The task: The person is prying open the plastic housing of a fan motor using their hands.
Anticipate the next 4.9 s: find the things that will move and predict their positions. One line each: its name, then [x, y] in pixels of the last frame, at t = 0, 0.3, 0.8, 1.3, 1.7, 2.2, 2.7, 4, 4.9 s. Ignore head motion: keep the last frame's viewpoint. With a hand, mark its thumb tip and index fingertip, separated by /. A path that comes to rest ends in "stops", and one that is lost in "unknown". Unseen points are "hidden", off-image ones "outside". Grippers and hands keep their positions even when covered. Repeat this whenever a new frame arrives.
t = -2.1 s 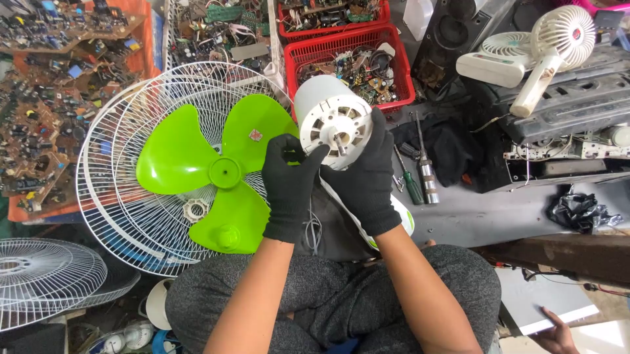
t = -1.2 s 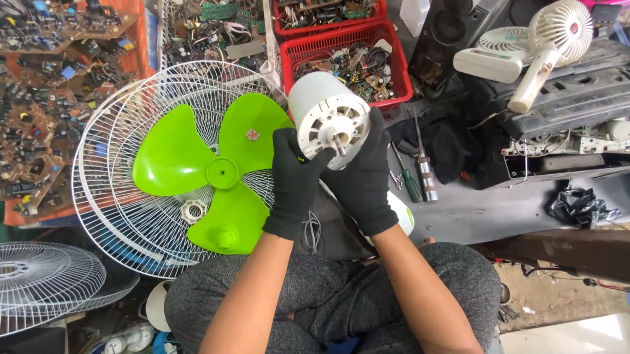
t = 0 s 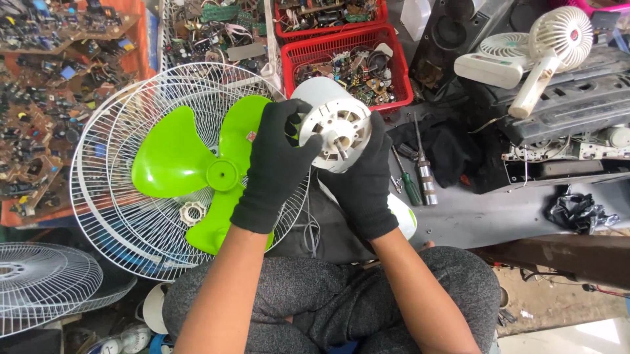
left hand: [319, 134]/[303, 108] [333, 121]/[308, 103] [331, 120]/[310, 104] [327, 119]/[307, 102] [330, 124]/[312, 105] [330, 126]/[311, 106] [331, 128]/[311, 106] [320, 153]/[299, 108] [320, 154]/[291, 118]
right hand: [310, 160]/[379, 112] [312, 158]/[379, 112] [310, 161]/[376, 114] [322, 162]/[371, 113] [348, 134]/[361, 129] [350, 134]/[360, 134] [375, 122]/[367, 132] [375, 121]/[363, 134] [371, 129]/[362, 130]

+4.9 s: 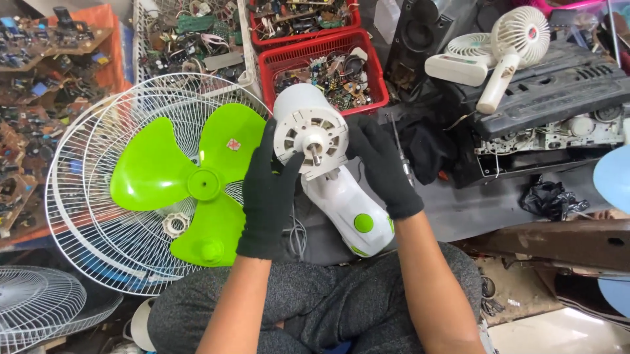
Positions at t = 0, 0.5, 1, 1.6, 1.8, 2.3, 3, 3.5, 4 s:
left hand: [302, 155]/[271, 122] [322, 154]/[269, 124] [318, 152]/[269, 128] [316, 156]/[269, 126] [317, 160]/[269, 127] [309, 160]/[272, 151] [308, 156]/[281, 155] [303, 157]/[275, 155] [306, 158]/[272, 137]
right hand: [349, 129]/[341, 130] [329, 146]/[342, 123] [351, 123]/[344, 134] [348, 130]/[344, 144] [348, 129]/[343, 143] [336, 140]/[344, 130] [329, 135]/[341, 128] [333, 133]/[345, 129] [344, 127]/[343, 134]

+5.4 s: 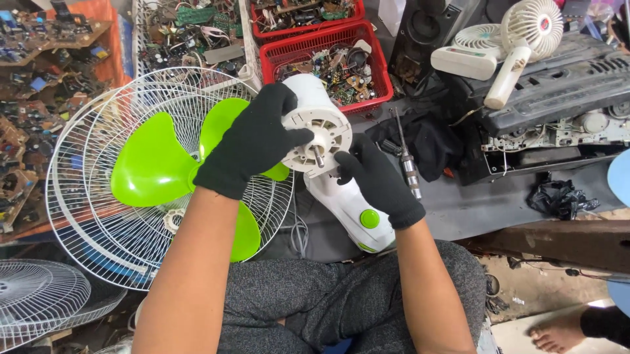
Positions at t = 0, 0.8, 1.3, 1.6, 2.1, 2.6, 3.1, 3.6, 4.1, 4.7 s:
right hand: [332, 153]/[339, 158] [335, 136]/[352, 125] [329, 135]/[344, 131] [332, 139]/[346, 136] [332, 139]/[344, 130] [334, 138]/[349, 135] [331, 134]/[351, 132] [330, 132]/[348, 132] [328, 135]/[343, 133] [334, 138]/[348, 134]

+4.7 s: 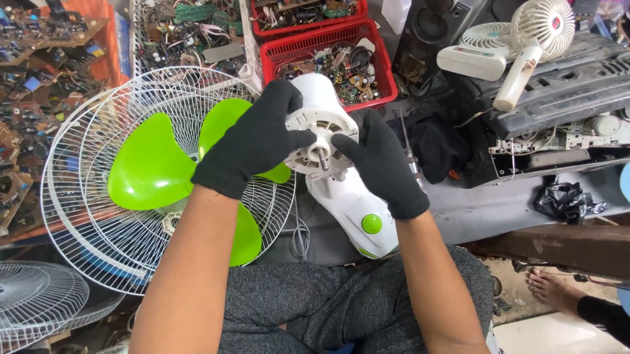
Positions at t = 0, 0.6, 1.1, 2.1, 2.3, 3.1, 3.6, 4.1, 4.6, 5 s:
left hand: [312, 134]/[297, 108] [317, 140]/[298, 110] [320, 135]/[299, 106] [301, 161]/[277, 147] [305, 157]/[283, 149] [304, 158]/[282, 151] [308, 156]/[280, 146] [315, 158]/[282, 147] [313, 161]/[283, 156] [310, 163]/[281, 155]
right hand: [338, 140]/[352, 136] [337, 141]/[353, 139] [336, 137]/[354, 135] [335, 131]/[351, 131] [334, 131]/[352, 131] [334, 136]/[350, 128] [335, 135]/[349, 130] [332, 138]/[350, 127] [331, 135]/[345, 124] [330, 140]/[344, 128]

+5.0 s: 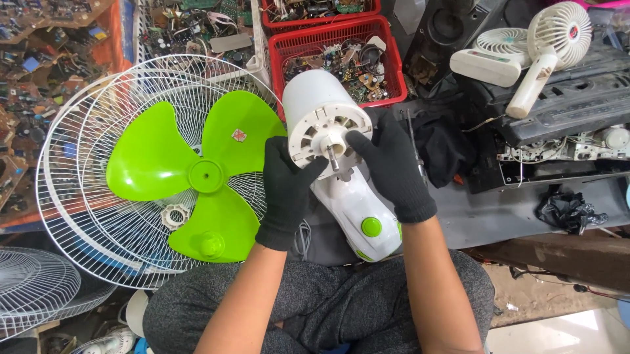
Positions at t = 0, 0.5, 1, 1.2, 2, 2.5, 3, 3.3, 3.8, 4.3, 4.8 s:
left hand: [322, 159]/[292, 149] [320, 159]/[286, 146] [329, 153]/[285, 144] [325, 153]/[284, 125] [316, 152]/[298, 115] [317, 149]/[298, 112] [317, 146]/[302, 114] [320, 145]/[296, 111] [306, 149]/[307, 110] [301, 156]/[307, 111] [315, 142]/[305, 94]
right hand: [344, 136]/[358, 124] [344, 134]/[356, 125] [348, 134]/[360, 124] [346, 136]/[359, 127] [348, 141]/[359, 132] [345, 140]/[366, 116] [344, 141]/[362, 127] [332, 142]/[360, 106] [337, 135]/[355, 115] [338, 130]/[358, 112] [345, 144]/[366, 130]

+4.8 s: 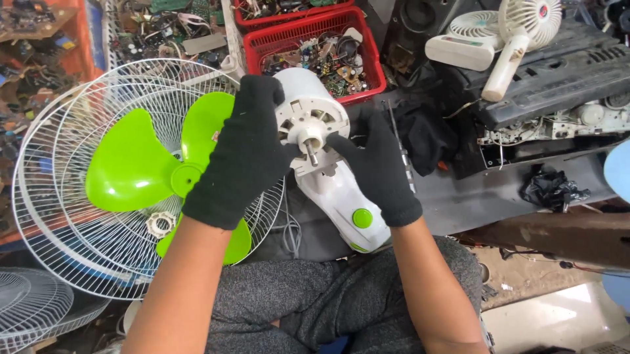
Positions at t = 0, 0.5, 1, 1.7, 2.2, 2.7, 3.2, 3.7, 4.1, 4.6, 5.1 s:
left hand: [295, 138]/[279, 89] [262, 109]/[268, 106] [273, 104]/[278, 114] [312, 129]/[306, 97] [318, 122]/[320, 87] [318, 122]/[313, 90] [318, 122]/[314, 86] [314, 123]/[313, 88] [297, 147]/[238, 117] [344, 145]/[254, 135] [343, 144]/[254, 131]
right hand: [326, 138]/[346, 122] [329, 135]/[340, 124] [330, 134]/[341, 123] [333, 147]/[338, 125] [336, 145]/[344, 131] [344, 141]/[343, 136] [334, 162]/[348, 161] [357, 149]/[344, 148] [350, 145]/[343, 145] [348, 140]/[343, 145] [344, 135]/[339, 135]

